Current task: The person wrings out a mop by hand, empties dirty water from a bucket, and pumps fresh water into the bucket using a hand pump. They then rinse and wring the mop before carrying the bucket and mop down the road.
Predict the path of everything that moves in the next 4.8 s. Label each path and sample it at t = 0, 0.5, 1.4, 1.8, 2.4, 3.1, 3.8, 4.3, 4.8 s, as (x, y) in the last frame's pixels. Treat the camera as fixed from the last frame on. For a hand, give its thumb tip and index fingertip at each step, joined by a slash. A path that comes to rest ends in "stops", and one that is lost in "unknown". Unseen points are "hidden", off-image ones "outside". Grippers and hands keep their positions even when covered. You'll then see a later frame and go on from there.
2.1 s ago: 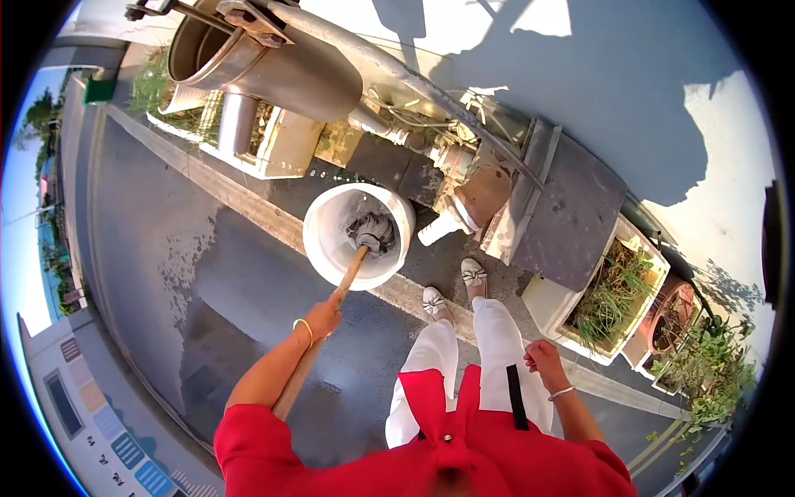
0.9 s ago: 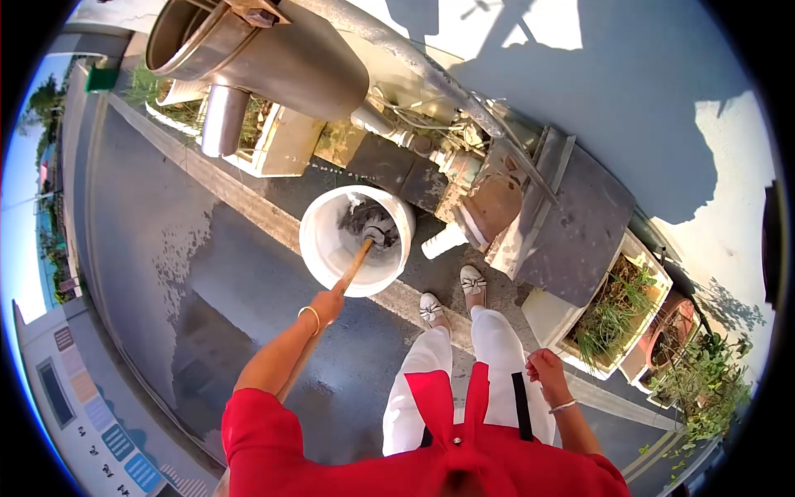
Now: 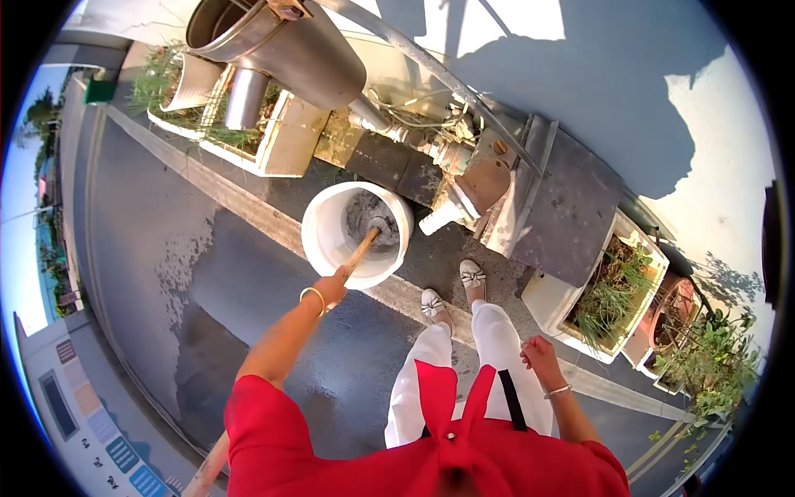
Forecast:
wooden-handled gray mop: (347, 268) (304, 351) (311, 317) (296, 391) (334, 378) (326, 353) (346, 434) (412, 456) (461, 456)
white plastic bucket: (356, 234) (356, 234) (356, 234) (356, 234) (356, 234) (356, 234) (361, 230) (302, 313) (312, 345)
left hand: (341, 285)/(341, 266) (287, 414)/(282, 385) (321, 332)/(316, 322) (307, 478)/(290, 445) (343, 462)/(339, 444) (338, 375)/(333, 373) (350, 462)/(348, 460) (425, 473)/(425, 476) (477, 469)/(479, 471)
right hand: (525, 343)/(524, 346) (492, 329)/(492, 333) (495, 339)/(495, 342) (325, 360)/(331, 368) (325, 391)/(330, 388) (394, 357)/(398, 347) (403, 205)/(406, 202) (315, 302)/(319, 266) (316, 354)/(309, 334)

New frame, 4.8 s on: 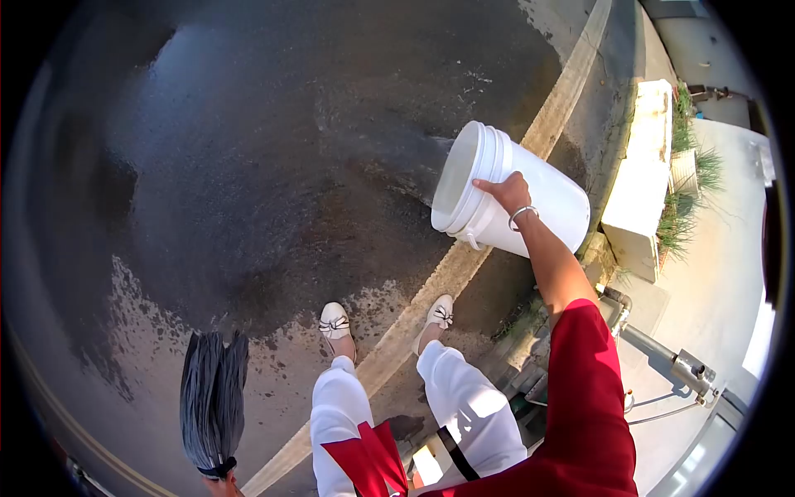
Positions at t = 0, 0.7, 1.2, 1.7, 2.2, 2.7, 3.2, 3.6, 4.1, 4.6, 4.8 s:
wooden-handled gray mop: (214, 416) (213, 420) (225, 405) (297, 376) (399, 367) outside hidden hidden hidden hidden hidden
white plastic bucket: (509, 193) (499, 182) (532, 206) (594, 268) (581, 280) (580, 304) stops
left hand: (227, 465)/(224, 465) (227, 462)/(215, 463) (236, 455)/(215, 451) (296, 438)/(278, 438) (390, 432)/(377, 433) (395, 422)/(397, 406) (465, 490)/(466, 477) (318, 453)/(381, 390) outside/(368, 470) outside unknown
right hand: (477, 179)/(508, 180) (426, 172)/(453, 165) (515, 209)/(536, 207) (595, 308)/(585, 307) (572, 321)/(565, 316) (581, 393)/(573, 380) unknown

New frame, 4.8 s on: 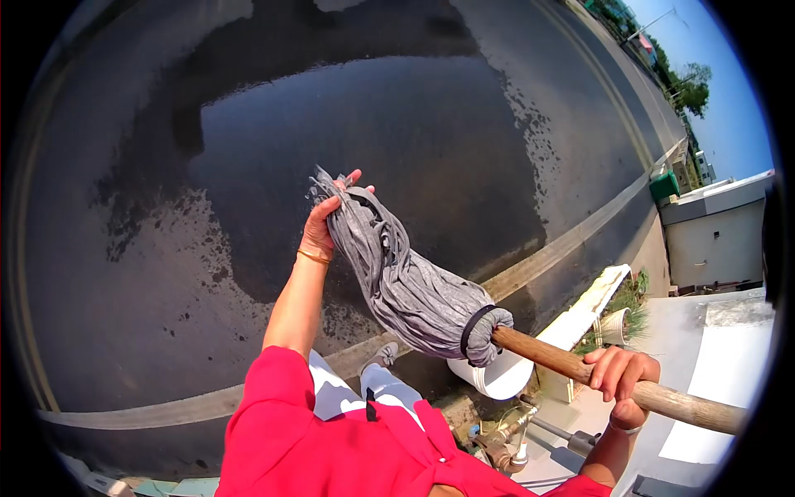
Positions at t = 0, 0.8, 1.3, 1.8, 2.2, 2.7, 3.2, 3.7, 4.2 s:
wooden-handled gray mop: (494, 333) (507, 326) (553, 261) (495, 338) (545, 233) (534, 228) (479, 337) (502, 315) (514, 262)
left hand: (338, 193)/(345, 184) (431, 167)/(419, 163) (446, 194)/(429, 179) (376, 168)/(385, 172) (471, 143)/(458, 133) (350, 214)/(364, 213) (414, 175)/(411, 173) (454, 165)/(447, 164) (433, 228)/(422, 229)
right hand: (615, 402)/(623, 393) (643, 357)/(638, 340) (627, 250)/(613, 264) (608, 344)/(605, 340) (495, 226)/(503, 231) (613, 233)/(601, 253) (568, 368)/(575, 357) (469, 322)/(487, 317) (549, 248)/(547, 260)

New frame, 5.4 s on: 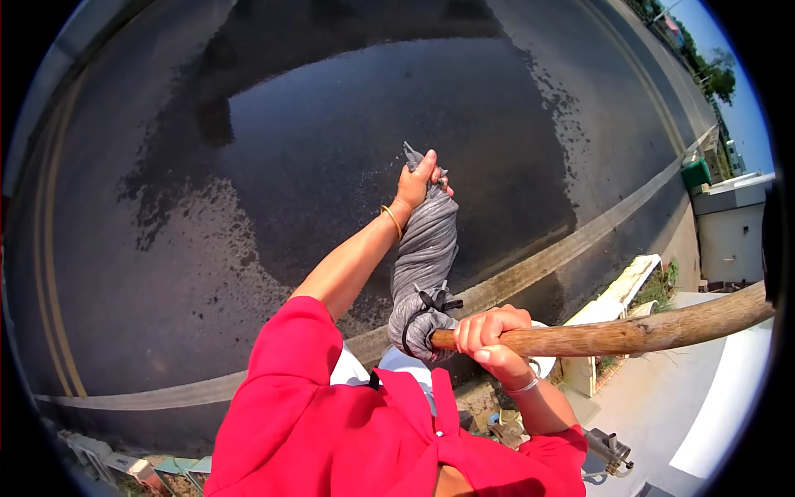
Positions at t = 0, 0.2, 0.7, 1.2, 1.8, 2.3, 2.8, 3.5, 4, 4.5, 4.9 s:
wooden-handled gray mop: (450, 338) (496, 330) (508, 286) (538, 271) (535, 267) (607, 288) (652, 331) (343, 454) (449, 453) (500, 366) (509, 388)
left hand: (430, 146)/(429, 173) (447, 154)/(442, 181) (439, 157)/(437, 181) (344, 206)/(357, 215) (473, 273)/(480, 255) (483, 265)/(489, 264) (374, 175)/(371, 163) (435, 359)/(437, 350) (517, 386)/(539, 367) (571, 297)/(565, 310) (570, 347)/(569, 342)
right hand: (480, 349)/(500, 345) (458, 337)/(477, 334) (456, 290)/(471, 297) (625, 250)/(619, 270) (606, 239)/(598, 260) (601, 253)/(596, 272) (620, 285)/(611, 302) (399, 441)/(405, 441) outside (439, 420)/(442, 410) (487, 410)/(486, 403)

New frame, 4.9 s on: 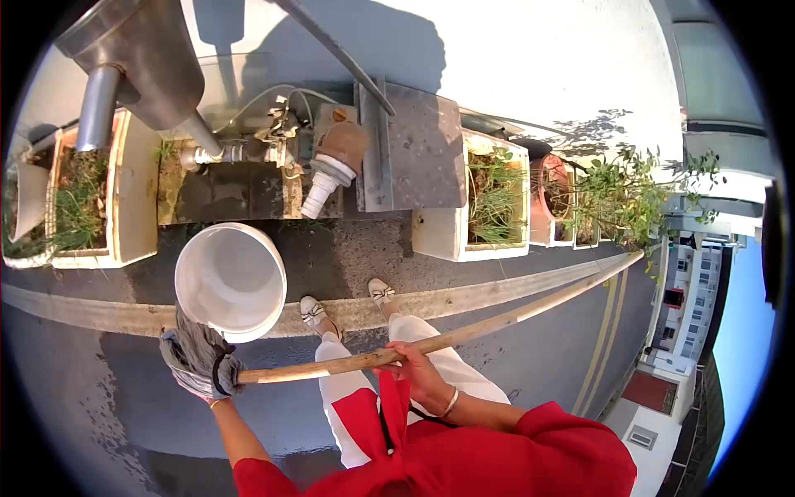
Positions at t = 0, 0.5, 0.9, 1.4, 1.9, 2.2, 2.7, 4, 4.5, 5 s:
wooden-handled gray mop: (354, 362) (402, 351) (371, 353) (377, 368) (288, 333) (280, 321) (286, 318) (219, 349) stops
metal hand pump lever: (338, 52) (338, 52) (338, 52) (338, 52) (338, 52) (338, 52) (338, 52) outside outside (288, 1)
left hand: (195, 347)/(182, 329) (198, 341)/(187, 314) (228, 343)/(209, 313) (233, 344)/(237, 317) (163, 347)/(169, 329) (167, 337)/(177, 324) unknown
right hand: (400, 344)/(389, 345) (378, 338)/(367, 339) (380, 339)/(368, 342) (388, 360)/(375, 359) (357, 305)/(349, 314) (343, 293)/(337, 301) (341, 289)/(333, 296) (522, 107)/(543, 133) (602, 65)/(591, 64) (456, 80)/(445, 75)

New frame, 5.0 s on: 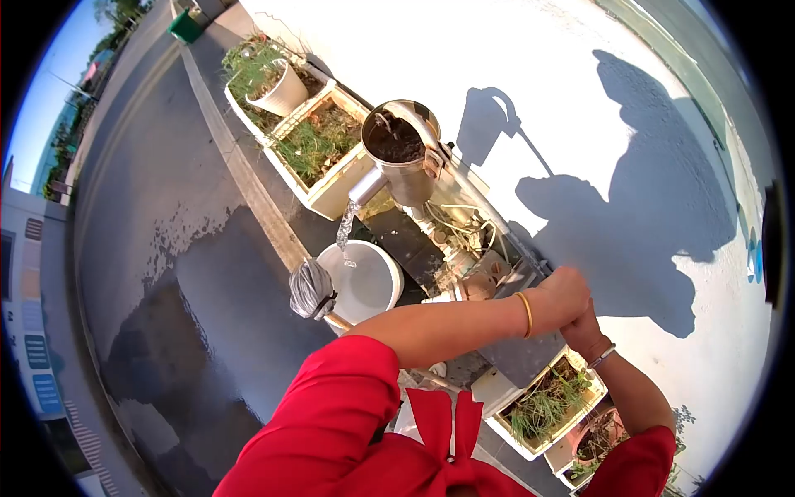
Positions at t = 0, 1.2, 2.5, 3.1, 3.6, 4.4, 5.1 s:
metal hand pump lever: (484, 209) (489, 216) (470, 213) (505, 208) (487, 209) (507, 210) (455, 215)
left hand: (565, 305)/(563, 304) (567, 315)/(564, 313) (538, 308)/(535, 307) (602, 379)/(601, 371) (570, 318)/(566, 313) (600, 379)/(598, 366) (526, 304)/(524, 300)
right hand: (553, 310)/(551, 302) (562, 315)/(557, 307) (529, 313)/(526, 302) (596, 407)/(596, 394) (562, 317)/(559, 311) (587, 393)/(588, 385) (512, 302)/(511, 291)

